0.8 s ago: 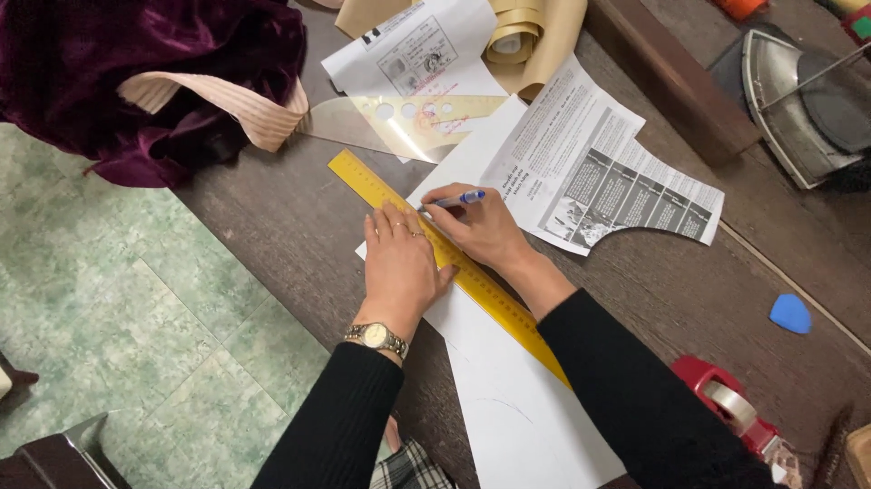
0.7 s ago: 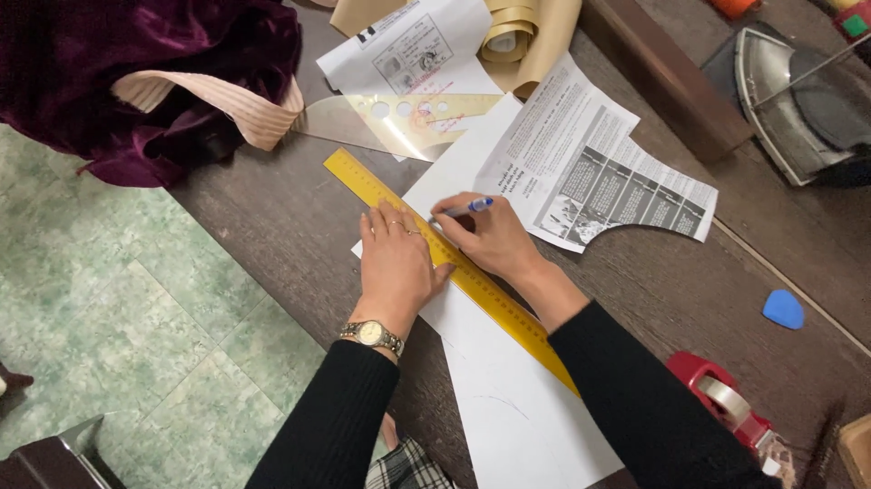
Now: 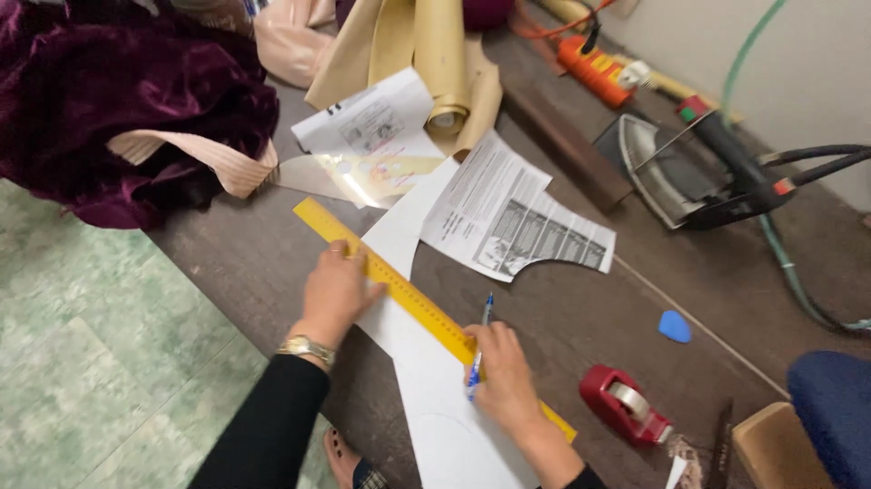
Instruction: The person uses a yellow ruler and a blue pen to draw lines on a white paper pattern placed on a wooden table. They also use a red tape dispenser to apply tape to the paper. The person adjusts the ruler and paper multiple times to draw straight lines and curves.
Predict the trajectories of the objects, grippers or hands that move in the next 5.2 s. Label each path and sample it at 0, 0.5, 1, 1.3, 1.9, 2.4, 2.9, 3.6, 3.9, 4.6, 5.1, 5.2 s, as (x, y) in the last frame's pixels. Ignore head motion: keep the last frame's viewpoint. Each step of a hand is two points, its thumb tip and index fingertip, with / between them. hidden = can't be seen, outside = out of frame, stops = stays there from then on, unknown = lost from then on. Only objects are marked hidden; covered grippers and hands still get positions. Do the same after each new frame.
yellow ruler: (430, 318) (437, 307) (470, 258) (506, 228) (525, 228) (540, 241) stops
blue pen: (479, 349) (475, 340) (502, 306) (535, 251) (558, 248) (561, 255) (469, 278) (538, 363) stops
white paper pattern piece: (422, 353) (423, 341) (374, 324) (361, 325) (302, 320) (375, 279) (463, 320) (482, 314) stops
left hand: (385, 287)/(361, 253) (345, 269)/(337, 276) (260, 318)/(259, 319) (282, 396)/(280, 396) (190, 404)/(184, 380) (365, 386)/(361, 382) (484, 407)/(497, 416) (411, 364)/(403, 346) (414, 367)/(406, 347) (412, 376)/(406, 358) stops
right hand: (477, 371)/(464, 334) (473, 355)/(467, 326) (488, 305)/(503, 276) (516, 262)/(527, 235) (545, 258)/(551, 234) (546, 243)/(552, 235) (449, 285)/(442, 269) (528, 361)/(517, 351) (519, 363)/(510, 347) stops

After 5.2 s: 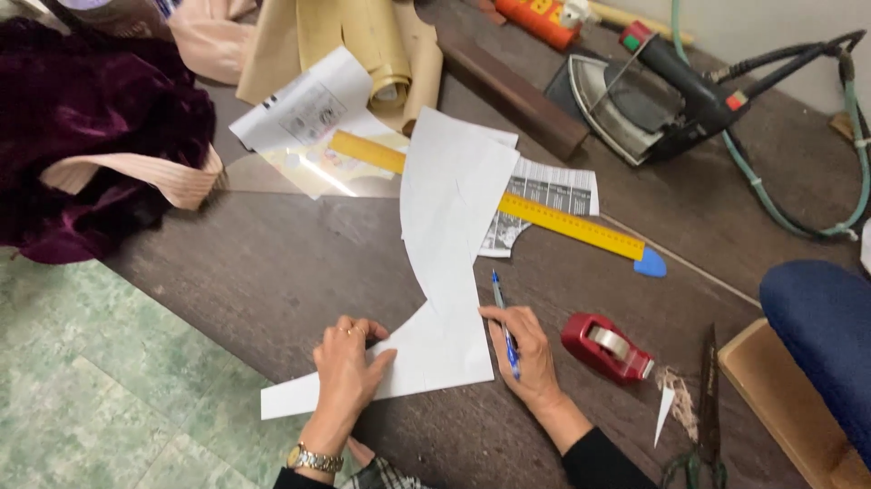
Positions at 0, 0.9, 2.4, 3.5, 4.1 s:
blue pen: (505, 323) (505, 326) (510, 327) (507, 302) (510, 287)
right hand: (491, 327)/(482, 312) (491, 327)/(482, 312) (498, 324)/(487, 316) (496, 301)/(483, 292) (501, 295)/(493, 271)

